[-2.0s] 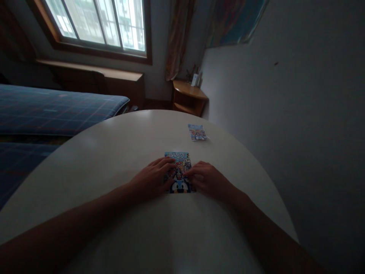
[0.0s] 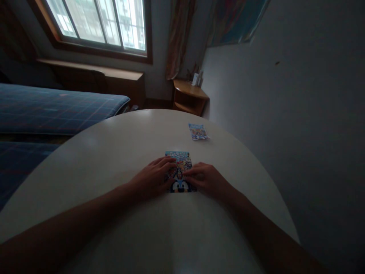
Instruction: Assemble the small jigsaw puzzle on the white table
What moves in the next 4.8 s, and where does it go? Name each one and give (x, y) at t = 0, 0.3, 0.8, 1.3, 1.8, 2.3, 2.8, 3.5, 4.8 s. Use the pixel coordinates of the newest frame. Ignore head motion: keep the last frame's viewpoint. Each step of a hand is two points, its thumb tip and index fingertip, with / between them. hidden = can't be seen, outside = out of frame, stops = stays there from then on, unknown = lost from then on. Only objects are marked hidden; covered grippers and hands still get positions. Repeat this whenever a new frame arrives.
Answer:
left hand: (173, 179)/(178, 168) (173, 179)/(178, 168) (173, 179)/(178, 168) (174, 180)/(179, 167) (174, 179)/(180, 167) (171, 171)/(174, 165) (171, 178)/(173, 156) (170, 183)/(172, 157) (171, 178)/(173, 157)
right hand: (185, 178)/(180, 176) (186, 178)/(181, 176) (190, 172)/(187, 172) (186, 177)/(185, 161) (187, 173)/(184, 160) (175, 188)/(175, 163) (176, 178)/(181, 153) (178, 191)/(180, 155) (177, 182)/(179, 156)

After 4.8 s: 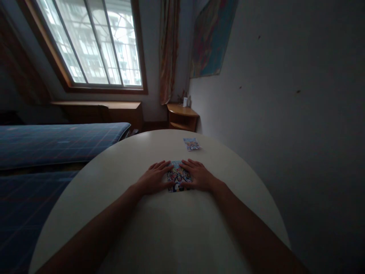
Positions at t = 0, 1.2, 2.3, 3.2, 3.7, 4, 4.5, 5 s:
small colorful cartoon jigsaw puzzle: (179, 177) (179, 176) (188, 173) (213, 152) stops
left hand: (174, 183)/(174, 166) (174, 180)/(174, 165) (163, 172)/(169, 163) (170, 176)/(171, 164) (172, 178)/(174, 165) (175, 183)/(175, 167) (176, 186)/(175, 166) unknown
right hand: (180, 186)/(179, 165) (182, 184)/(181, 166) (180, 189)/(174, 186) (207, 158)/(202, 153) (183, 172)/(185, 161) (180, 178)/(183, 164) (180, 178)/(183, 164) (186, 173)/(190, 160)

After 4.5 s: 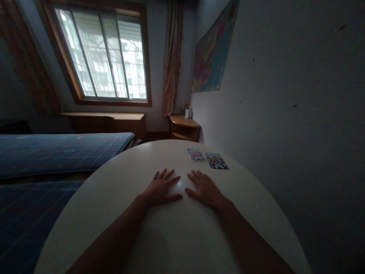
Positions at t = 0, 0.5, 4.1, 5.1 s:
small colorful cartoon jigsaw puzzle: (217, 161) (217, 161) (180, 202) (173, 203)
right hand: (185, 190)/(188, 175) (192, 184)/(195, 170) (185, 203)/(189, 195) (178, 198)/(182, 196)

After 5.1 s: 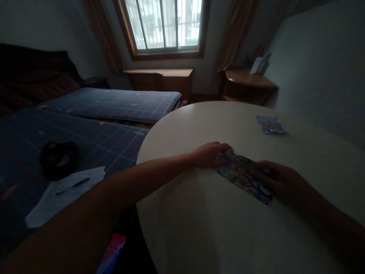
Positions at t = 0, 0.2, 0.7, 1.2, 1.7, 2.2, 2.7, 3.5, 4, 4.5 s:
small colorful cartoon jigsaw puzzle: (245, 175) (243, 173) (250, 174) (251, 171) (258, 174) (253, 175) (254, 175) (250, 173) stops
left hand: (228, 163)/(233, 151) (227, 160)/(231, 156) (242, 160)/(242, 156) (240, 177)/(247, 156) (243, 169)/(245, 167) (249, 169)/(251, 162) (253, 162)/(249, 164) (235, 175)/(237, 159) (238, 179)/(242, 162) (238, 179)/(243, 163)
right hand: (249, 171)/(248, 170) (251, 168)/(250, 167) (251, 158)/(250, 158) (263, 161)/(260, 154) (275, 158)/(266, 153) (265, 163)/(254, 161) (257, 170)/(254, 163) (265, 164)/(259, 161) (267, 166)/(264, 164) (259, 170)/(257, 165)

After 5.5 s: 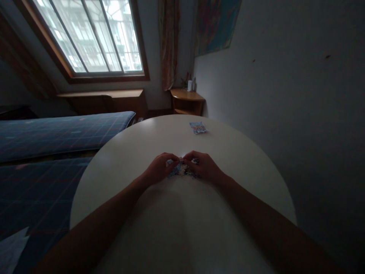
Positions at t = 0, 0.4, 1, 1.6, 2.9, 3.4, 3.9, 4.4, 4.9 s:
left hand: (179, 162)/(179, 164) (172, 157)/(174, 157) (175, 174)/(174, 163) (178, 171)/(179, 164) (181, 168)/(185, 159) (182, 164)/(183, 161) (182, 162)/(182, 161) (172, 173)/(174, 157) (180, 168)/(183, 160)
right hand: (185, 162)/(183, 161) (189, 158)/(187, 155) (196, 177)/(195, 165) (192, 171)/(188, 165) (185, 169)/(183, 162) (187, 160)/(186, 159) (187, 157)/(187, 158) (183, 180)/(184, 156) (181, 166)/(182, 163)

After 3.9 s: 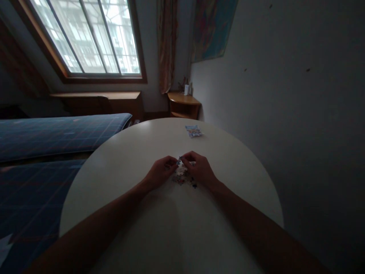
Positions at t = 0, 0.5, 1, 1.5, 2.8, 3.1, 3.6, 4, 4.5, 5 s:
small colorful cartoon jigsaw puzzle: (182, 174) (175, 170) (178, 168) (184, 171) (181, 174) (179, 175) (174, 175) (174, 174) (175, 173) (178, 171)
left hand: (177, 165)/(177, 164) (167, 176)/(169, 160) (174, 170)/(178, 163) (185, 179)/(183, 160) (177, 168)/(180, 163) (180, 166)/(180, 166) (170, 165)/(171, 163) (168, 180)/(172, 168) (162, 183)/(164, 171) (168, 174)/(170, 172)
right hand: (182, 160)/(182, 161) (178, 182)/(179, 159) (176, 169)/(177, 165) (181, 154)/(181, 155) (184, 162)/(181, 159) (180, 163)/(182, 159) (183, 174)/(181, 162) (181, 174)/(176, 169) (191, 163)/(186, 160) (194, 178)/(189, 169)

